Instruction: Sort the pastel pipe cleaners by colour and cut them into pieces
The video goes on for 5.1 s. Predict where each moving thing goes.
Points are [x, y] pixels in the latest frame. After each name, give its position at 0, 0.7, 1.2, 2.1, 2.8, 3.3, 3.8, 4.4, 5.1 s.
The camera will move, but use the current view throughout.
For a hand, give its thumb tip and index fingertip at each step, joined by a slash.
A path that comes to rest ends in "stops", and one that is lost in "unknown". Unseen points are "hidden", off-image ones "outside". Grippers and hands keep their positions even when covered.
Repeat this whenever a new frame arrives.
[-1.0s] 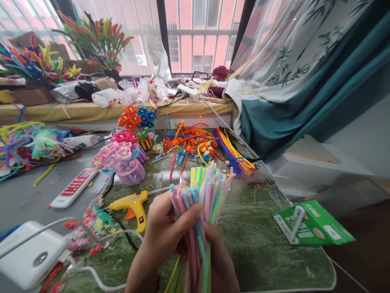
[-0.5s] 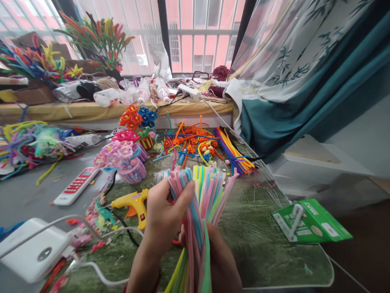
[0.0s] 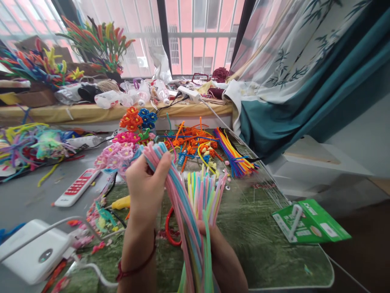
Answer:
left hand: [169, 155]/[164, 172] [178, 167]/[173, 168] [192, 196]/[190, 192] [197, 203]/[188, 192] [193, 208]/[195, 209] [197, 211]/[197, 212] [196, 213]/[197, 218] [196, 209]/[189, 199] [193, 209]/[178, 188]

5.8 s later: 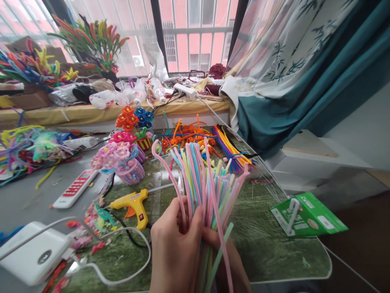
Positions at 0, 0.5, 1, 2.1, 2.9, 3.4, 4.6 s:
mixed pastel pipe cleaner bundle: [208, 216] [212, 216] [215, 218] [213, 219] [212, 218] hidden [209, 229]
pink and blue pipe cleaner bunch: hidden [193, 200] [192, 199] [182, 202] [184, 209] [159, 218] [177, 215]
left hand: [201, 209]/[196, 209] [202, 211]/[195, 226] [202, 207]/[196, 222] [193, 198]/[194, 209] [198, 203]/[203, 225] [173, 206]/[182, 232] [187, 205]/[193, 233]
right hand: [200, 225]/[191, 213] [198, 228]/[191, 226] [189, 232]/[192, 215] [199, 227]/[199, 211] [202, 219]/[199, 210] unknown

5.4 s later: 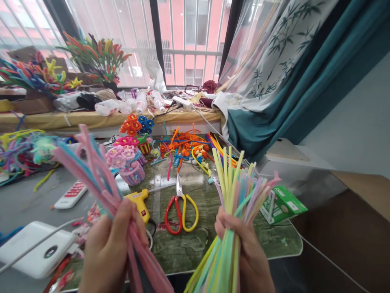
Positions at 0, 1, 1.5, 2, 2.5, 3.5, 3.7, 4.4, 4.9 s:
mixed pastel pipe cleaner bundle: [232, 224] [292, 236] [339, 246] [271, 232] [220, 215] [220, 222] [220, 220] [219, 220] [223, 222]
pink and blue pipe cleaner bunch: hidden [184, 209] [175, 206] [182, 211] [176, 197] stops
yellow pipe cleaner bunch: hidden hidden hidden hidden hidden [200, 200] [197, 200] [192, 206] [181, 208]

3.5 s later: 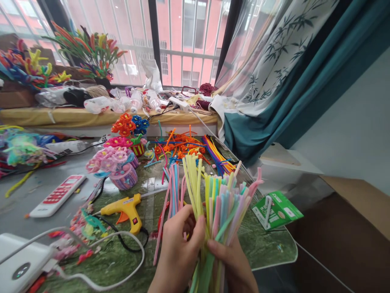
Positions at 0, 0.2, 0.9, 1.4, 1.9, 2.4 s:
mixed pastel pipe cleaner bundle: [219, 232] [220, 230] [218, 229] [222, 232] [249, 245] [250, 240]
yellow pipe cleaner bunch: [197, 208] [195, 208] [190, 215] [178, 217] [167, 224] [183, 227]
left hand: [203, 217]/[202, 230] [204, 215]/[203, 226] [197, 210]/[201, 225] [181, 205]/[183, 228] [172, 188]/[172, 185] [181, 197]/[175, 181]
right hand: [210, 244]/[204, 209] [211, 236]/[206, 203] [210, 232]/[206, 200] [213, 225]/[214, 221] [243, 229]/[249, 238] [255, 216]/[251, 215]

